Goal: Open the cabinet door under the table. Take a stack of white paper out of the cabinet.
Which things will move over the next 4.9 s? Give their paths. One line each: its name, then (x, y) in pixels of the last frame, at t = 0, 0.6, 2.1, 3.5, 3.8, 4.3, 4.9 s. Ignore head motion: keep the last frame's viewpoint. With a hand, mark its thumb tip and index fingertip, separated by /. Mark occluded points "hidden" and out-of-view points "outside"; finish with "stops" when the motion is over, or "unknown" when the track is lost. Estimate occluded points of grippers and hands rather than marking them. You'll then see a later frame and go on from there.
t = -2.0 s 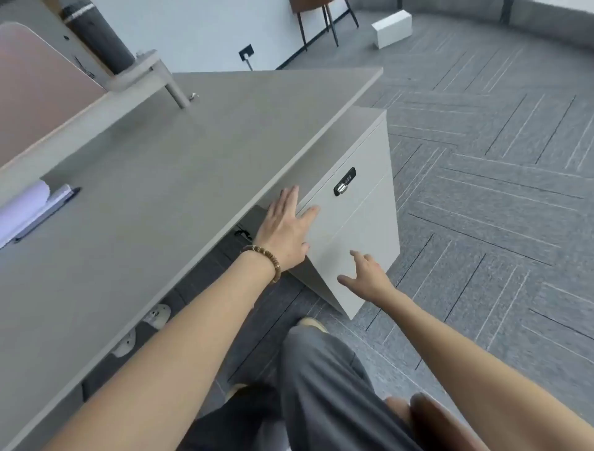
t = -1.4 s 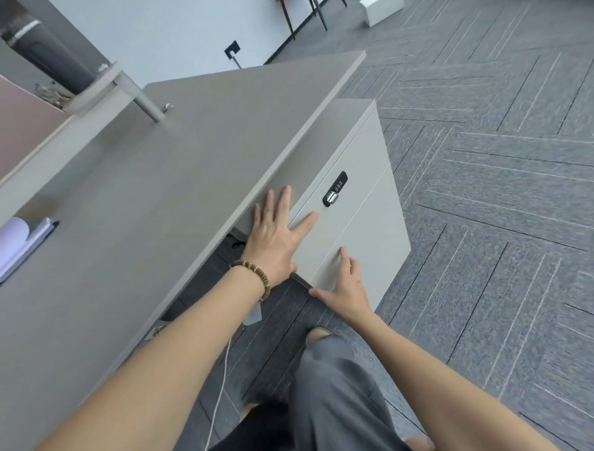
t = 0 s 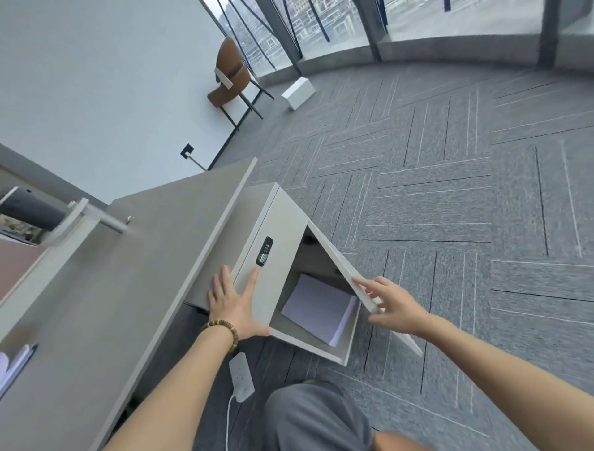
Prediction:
light gray cabinet door: (362, 288) (379, 261) (339, 256) stops
stack of white paper: (318, 309) (318, 309) (318, 309) (302, 287) (305, 289) (335, 307) (333, 305)
left hand: (272, 331)/(252, 265) (271, 325)/(249, 263) (319, 316)/(304, 308) (341, 325)/(317, 330) (344, 326)/(320, 331) (365, 346)/(350, 352) (359, 337)/(356, 340)
right hand: (371, 318)/(353, 279) (376, 259)/(392, 236) (333, 296)/(338, 283) (346, 295)/(345, 292) (351, 297)/(351, 296) (379, 312)/(379, 311) (366, 319)/(370, 307)

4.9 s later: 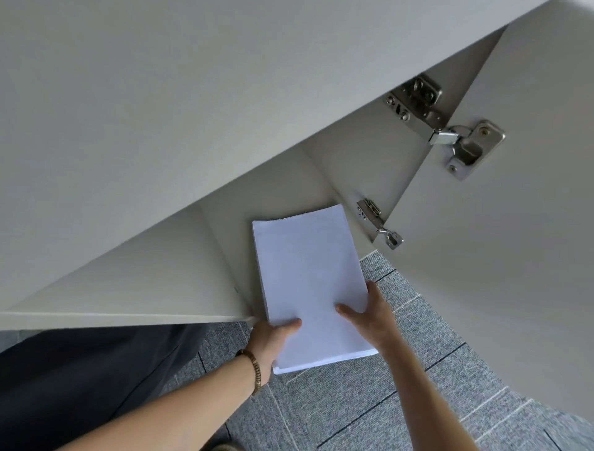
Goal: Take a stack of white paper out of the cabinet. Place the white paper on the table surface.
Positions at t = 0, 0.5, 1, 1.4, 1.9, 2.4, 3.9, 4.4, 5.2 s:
stack of white paper: (312, 286) (311, 316) outside hidden hidden hidden hidden hidden hidden
left hand: (303, 324)/(296, 318) (277, 349)/(267, 327) outside/(213, 409) unknown
right hand: (336, 308)/(356, 292) (337, 345)/(361, 318) outside unknown

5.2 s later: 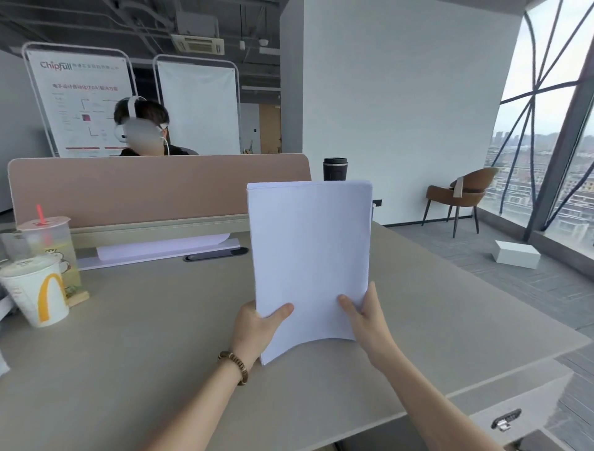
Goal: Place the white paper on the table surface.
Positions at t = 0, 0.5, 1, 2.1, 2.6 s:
stack of white paper: (309, 265) (354, 275) (387, 268) (392, 264) (391, 265)
left hand: (291, 307)/(288, 307) (344, 296)/(325, 282) (377, 277)/(360, 274) (379, 265)/(359, 263) (378, 268)/(351, 265)
right hand: (340, 297)/(347, 285) (388, 289)/(393, 284) (413, 274)/(416, 264) (411, 264)/(417, 264) (416, 267)/(418, 256)

